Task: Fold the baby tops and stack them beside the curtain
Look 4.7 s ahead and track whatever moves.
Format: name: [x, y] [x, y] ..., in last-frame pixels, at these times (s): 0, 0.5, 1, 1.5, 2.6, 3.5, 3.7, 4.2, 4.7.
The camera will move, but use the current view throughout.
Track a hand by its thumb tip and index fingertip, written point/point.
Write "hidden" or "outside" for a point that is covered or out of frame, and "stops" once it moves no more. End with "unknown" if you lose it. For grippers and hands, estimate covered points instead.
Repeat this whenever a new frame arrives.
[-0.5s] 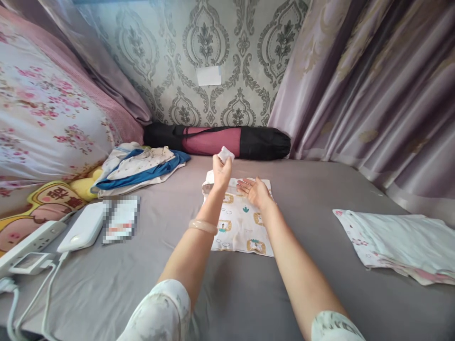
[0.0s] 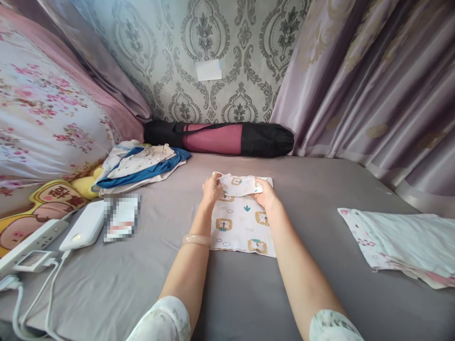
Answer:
left hand: [217, 182]/[222, 176] [216, 189]/[220, 179] [235, 181]/[238, 176] [238, 188]/[236, 179] [227, 183]/[221, 176] [236, 188]/[236, 179] [238, 186]/[239, 178] [237, 188]/[236, 178] [227, 187]/[225, 177]
right hand: [254, 179]/[252, 176] [263, 184]/[263, 175] [247, 184]/[245, 176] [242, 190]/[241, 181] [259, 185]/[266, 179] [251, 188]/[247, 180] [246, 188]/[242, 179] [248, 187]/[246, 178] [258, 186]/[260, 177]

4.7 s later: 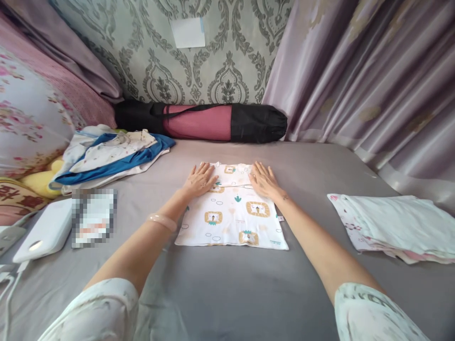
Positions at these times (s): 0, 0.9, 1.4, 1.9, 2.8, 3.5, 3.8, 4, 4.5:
white baby top with lion print: [232, 204] [232, 204] [232, 204] [232, 204] [231, 207] [231, 195] [232, 187] [232, 182] [234, 177]
left hand: [217, 177]/[214, 166] [228, 197]/[230, 183] [213, 228]/[217, 206] [218, 246]/[226, 228] [186, 243]/[191, 246] [189, 203]/[192, 200] [194, 181]/[198, 178] [197, 173]/[199, 170] [201, 164]/[202, 161]
right hand: [250, 175]/[252, 165] [239, 198]/[234, 184] [250, 224]/[245, 205] [246, 247]/[237, 224] [283, 251]/[272, 255] [278, 211]/[274, 209] [271, 184]/[270, 183] [269, 175]/[267, 176] [266, 165]/[267, 167]

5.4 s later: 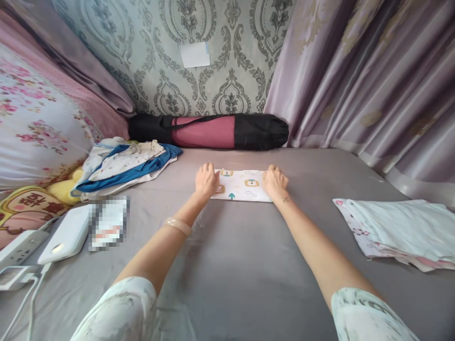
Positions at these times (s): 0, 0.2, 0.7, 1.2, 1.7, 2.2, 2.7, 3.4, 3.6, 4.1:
left hand: [219, 173]/[214, 168] [234, 181]/[230, 172] [233, 183]/[230, 173] [234, 183]/[230, 173] [230, 181]/[222, 171] [221, 179]/[213, 171] [215, 179]/[210, 173] [212, 184]/[209, 176] stops
right hand: [265, 172]/[269, 170] [239, 179]/[237, 170] [236, 184]/[233, 174] [238, 183]/[238, 173] [242, 181]/[246, 172] [252, 179]/[257, 170] [255, 179]/[260, 172] [243, 180]/[245, 171] [240, 183]/[241, 174] [227, 181]/[229, 172]

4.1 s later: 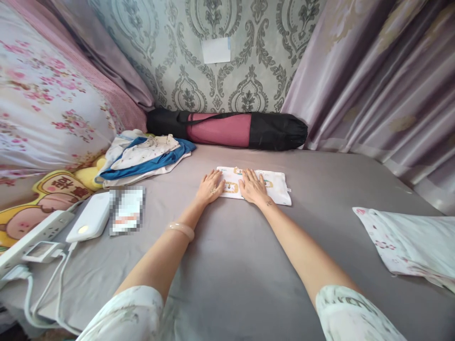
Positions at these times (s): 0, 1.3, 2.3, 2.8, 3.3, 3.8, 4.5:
left hand: [223, 182]/[222, 173] [211, 174]/[213, 168] [219, 173]/[218, 166] [243, 182]/[242, 172] [240, 180]/[235, 170] [232, 178]/[225, 170] [229, 172]/[228, 169]
right hand: [240, 180]/[243, 171] [224, 178]/[229, 169] [238, 177]/[238, 167] [247, 182]/[245, 171] [254, 181]/[257, 172] [269, 181]/[275, 174] [270, 177]/[270, 171]

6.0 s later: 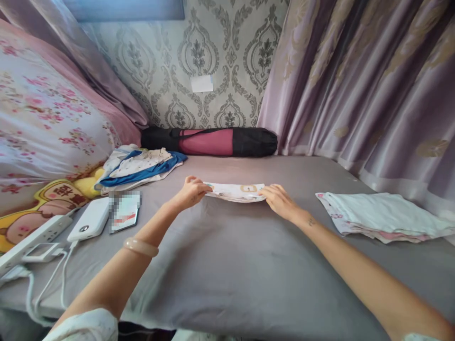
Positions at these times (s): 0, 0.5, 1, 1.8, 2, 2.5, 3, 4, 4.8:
left hand: [206, 190]/[212, 191] [205, 207]/[208, 208] [233, 201]/[230, 192] [233, 195]/[233, 187] [232, 194]/[231, 187] [230, 193]/[227, 186] [218, 191]/[216, 186] [205, 193]/[207, 187] [199, 192]/[203, 187]
right hand: [268, 196]/[257, 196] [266, 209]/[258, 211] [237, 201]/[236, 192] [235, 195]/[234, 187] [238, 194]/[236, 186] [244, 193]/[243, 186] [251, 192]/[255, 186] [241, 195]/[242, 187] [226, 191]/[231, 184]

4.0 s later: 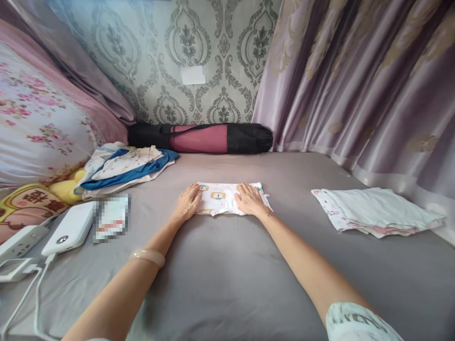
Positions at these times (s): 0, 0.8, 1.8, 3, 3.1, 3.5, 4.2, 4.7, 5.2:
left hand: [200, 194]/[202, 187] [193, 192]/[197, 187] [187, 191]/[192, 185] [188, 187]/[194, 186] [189, 187]/[194, 187] [195, 188]/[195, 183] [217, 193]/[219, 186] [217, 194]/[220, 187] [233, 204]/[231, 191]
right hand: [237, 194]/[238, 186] [221, 190]/[226, 182] [194, 193]/[196, 185] [201, 186]/[204, 178] [203, 190]/[207, 182] [214, 188]/[215, 180] [219, 193]/[219, 185] [220, 193]/[219, 185] [233, 197]/[233, 188]

